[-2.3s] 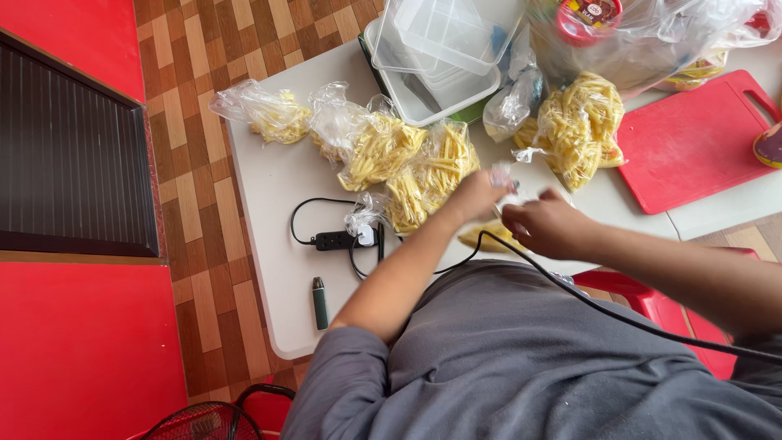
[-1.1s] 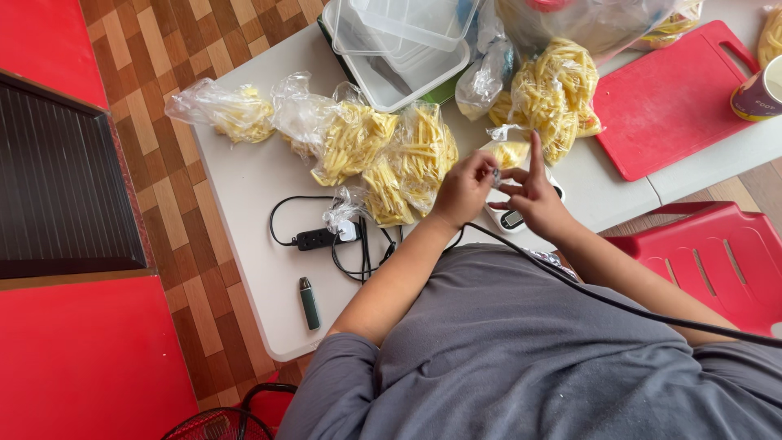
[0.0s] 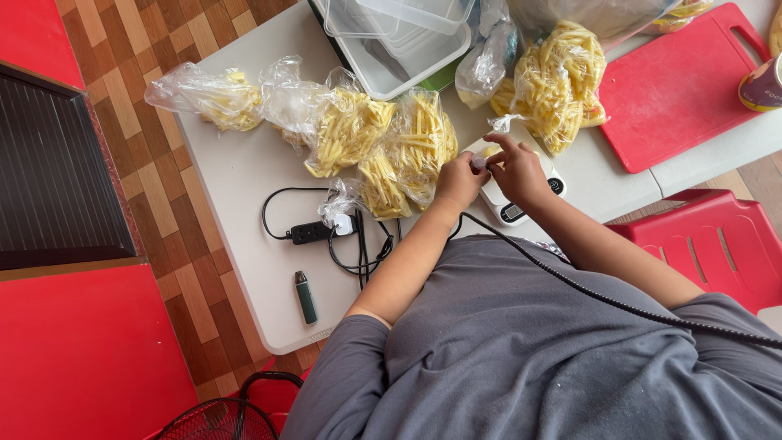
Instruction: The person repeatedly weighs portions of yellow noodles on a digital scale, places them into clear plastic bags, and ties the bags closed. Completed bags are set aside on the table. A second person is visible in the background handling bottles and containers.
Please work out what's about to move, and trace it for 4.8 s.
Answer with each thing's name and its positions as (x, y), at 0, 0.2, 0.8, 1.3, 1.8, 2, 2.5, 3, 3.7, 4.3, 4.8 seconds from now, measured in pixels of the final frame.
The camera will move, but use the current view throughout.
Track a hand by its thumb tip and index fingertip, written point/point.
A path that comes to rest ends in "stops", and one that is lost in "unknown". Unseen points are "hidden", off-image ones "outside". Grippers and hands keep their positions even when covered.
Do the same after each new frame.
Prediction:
small clear bag of yellow strips: (492, 154) (498, 152) (495, 171) (532, 66) (530, 46) (521, 51) (527, 43) stops
small clear bag of yellow strips: (346, 130) (346, 130) (346, 130) (346, 130) (338, 126) (335, 105) (466, 170) (431, 185) (447, 180) (446, 175) (470, 178)
left hand: (486, 168)/(478, 164) (488, 168)/(478, 165) (477, 167)/(474, 168) (431, 141)/(426, 124) (280, 96)/(274, 89) (338, 76)/(341, 76) (437, 161)/(411, 151) (450, 160)/(433, 148) (460, 164)/(438, 73) (448, 132)/(462, 140) (476, 140)/(490, 149)
right hand: (492, 166)/(487, 135) (489, 167)/(484, 129) (507, 165)/(513, 125) (585, 36)/(583, 13) (567, 70)/(556, 61) (521, 77)/(522, 43) (485, 133)/(502, 130) (464, 186)/(456, 128) (448, 139)/(439, 131) (475, 143)/(486, 74) (534, 94)/(563, 22)

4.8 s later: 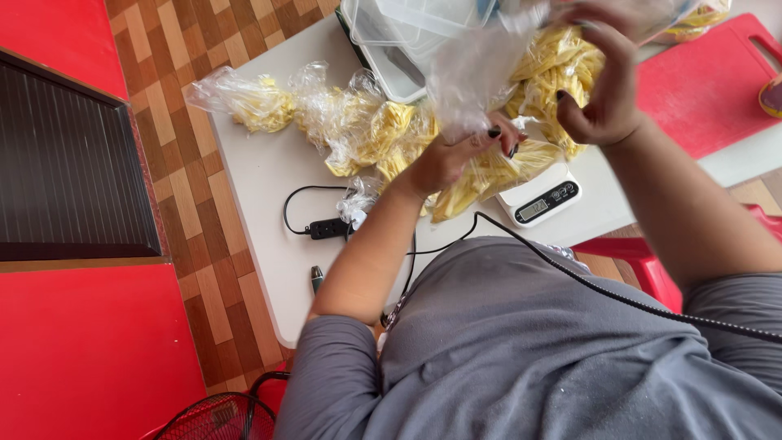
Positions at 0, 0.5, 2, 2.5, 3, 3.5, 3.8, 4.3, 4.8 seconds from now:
small clear bag of yellow strips: (489, 174) (502, 159) (529, 182) (515, 145) (507, 146) (506, 174) (515, 163) (503, 158) (493, 153)
left hand: (495, 137)/(509, 147) (578, 42)/(591, 32) (510, 188)/(514, 180) (526, 193)/(530, 187) (501, 170)/(491, 146) (494, 185)/(488, 174) (499, 185)/(492, 172) (501, 175)/(499, 167) (496, 176)/(494, 162)
right hand: (555, 91)/(586, 19) (487, 113)/(469, 107) (589, 195)/(562, 148) (531, 208)/(551, 130) (512, 174)/(536, 123) (504, 194)/(515, 161) (505, 205)/(504, 166) (510, 184)/(509, 168) (503, 184)/(501, 176)

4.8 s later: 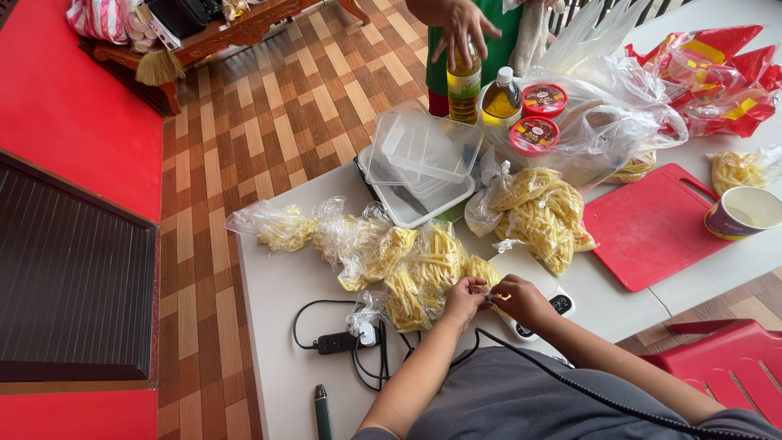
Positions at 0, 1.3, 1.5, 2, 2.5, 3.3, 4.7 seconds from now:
small clear bag of yellow strips: (481, 273) (513, 260) (581, 221) (597, 218) stops
small clear bag of yellow strips: (389, 252) (389, 252) (389, 252) (389, 252) (389, 252) (381, 259) (463, 241)
small clear bag of yellow strips: (346, 238) (346, 238) (346, 238) (346, 238) (346, 238) (346, 238) (376, 269)
left hand: (488, 295)/(484, 283) (491, 282)/(483, 255) (447, 291)/(439, 268) (427, 304)/(419, 282) (370, 278)/(357, 260) (359, 270)/(337, 260) (347, 223)/(342, 222)
right hand: (494, 301)/(492, 293) (528, 271)/(522, 262) (610, 231)/(609, 224) (583, 216)/(600, 197) (518, 251)/(512, 233) (517, 292)/(505, 282) (448, 219)/(461, 212)

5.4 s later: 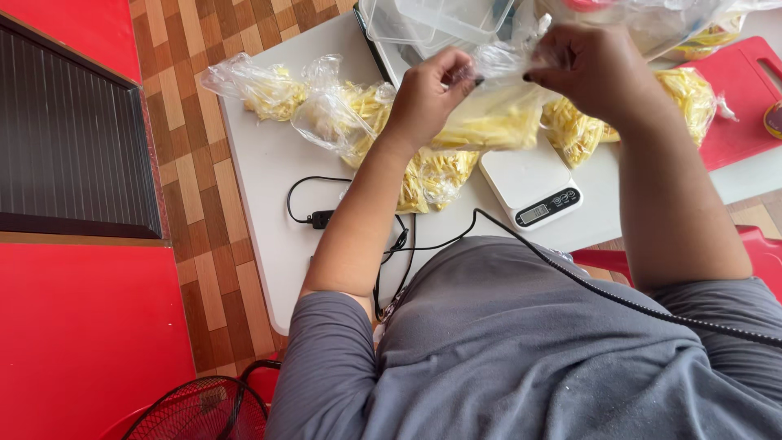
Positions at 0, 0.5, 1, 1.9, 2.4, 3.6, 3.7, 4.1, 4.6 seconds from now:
small clear bag of yellow strips: (486, 120) (497, 133) (491, 166) (520, 149) (522, 125) (500, 152) (501, 176) (515, 161) (480, 176)
left hand: (477, 80)/(468, 73) (469, 82)/(457, 76) (521, 95)/(525, 82) (493, 117)/(522, 113) (469, 122)/(477, 99) (509, 142)/(523, 150) (517, 149)/(524, 161) (514, 146)/(524, 157) (496, 137)/(508, 121)
right hand: (533, 80)/(544, 53) (561, 62)/(588, 69) (473, 153)/(472, 120) (508, 98)/(498, 43) (499, 150)/(542, 94) (489, 136)/(496, 90) (496, 106)/(492, 109) (576, 91)/(584, 21) (510, 175)/(496, 143)

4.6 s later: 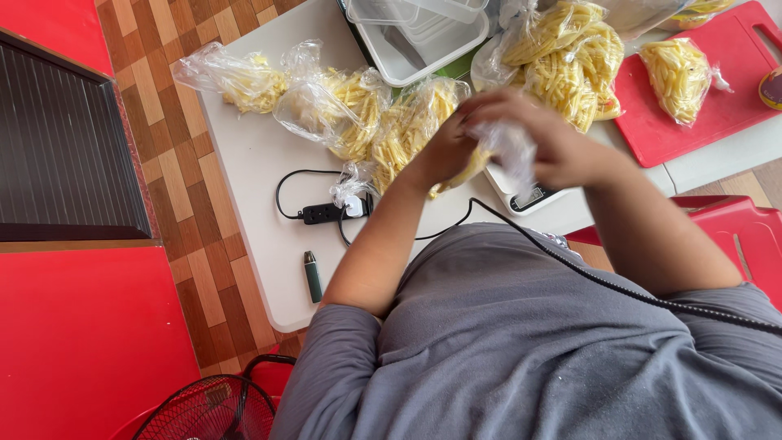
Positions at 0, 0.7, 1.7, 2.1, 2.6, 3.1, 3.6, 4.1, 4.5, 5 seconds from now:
small clear bag of yellow strips: (470, 164) (496, 127) (524, 226) (556, 213) (542, 200) (538, 216) (544, 214) (548, 212) (534, 214) (542, 198)
left hand: (488, 122)/(500, 104) (571, 39)/(561, 36) (531, 211)/(528, 206) (523, 215)/(536, 209) (527, 215)/(537, 214) (526, 201)/(522, 193) (534, 207)/(531, 199) (536, 208)/(534, 203) (527, 201)/(524, 194) (522, 197)/(518, 189)
right hand: (501, 161)/(485, 128) (509, 90)/(499, 81) (544, 247)/(529, 232) (602, 229)/(577, 187) (539, 236)/(566, 168) (550, 221)/(554, 168) (551, 221)/(550, 169) (549, 220)/(560, 157) (547, 215)/(559, 145) (539, 213)/(530, 161)

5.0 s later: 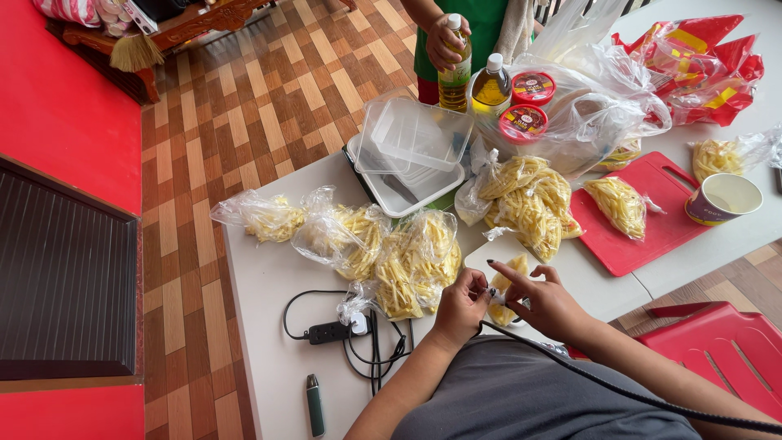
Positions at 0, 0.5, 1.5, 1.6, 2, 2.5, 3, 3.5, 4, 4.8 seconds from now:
small clear bag of yellow strips: (507, 291) (506, 295) (541, 324) (537, 326) (530, 324) (519, 310) (515, 303) (528, 288) (588, 222) (547, 201)
small clear bag of yellow strips: (354, 242) (354, 242) (354, 242) (354, 242) (354, 242) (354, 242) (354, 242) (354, 242) (354, 242) (414, 235)
left hand: (491, 292)/(486, 285) (490, 289)/(483, 283) (546, 311)/(543, 291) (549, 319)/(546, 299) (534, 312)/(532, 305) (518, 302)/(516, 298) (513, 294)/(510, 288) (515, 283)/(509, 255) (330, 284)/(318, 268) (416, 204)/(422, 203)
right hand: (508, 305)/(491, 261) (506, 305)/(497, 268) (584, 302)/(574, 286) (582, 312)/(571, 289) (599, 298)/(591, 274) (775, 386)/outside (676, 329)/(645, 282) (539, 288)/(534, 264) (601, 227)/(613, 214) (437, 226)/(418, 187)

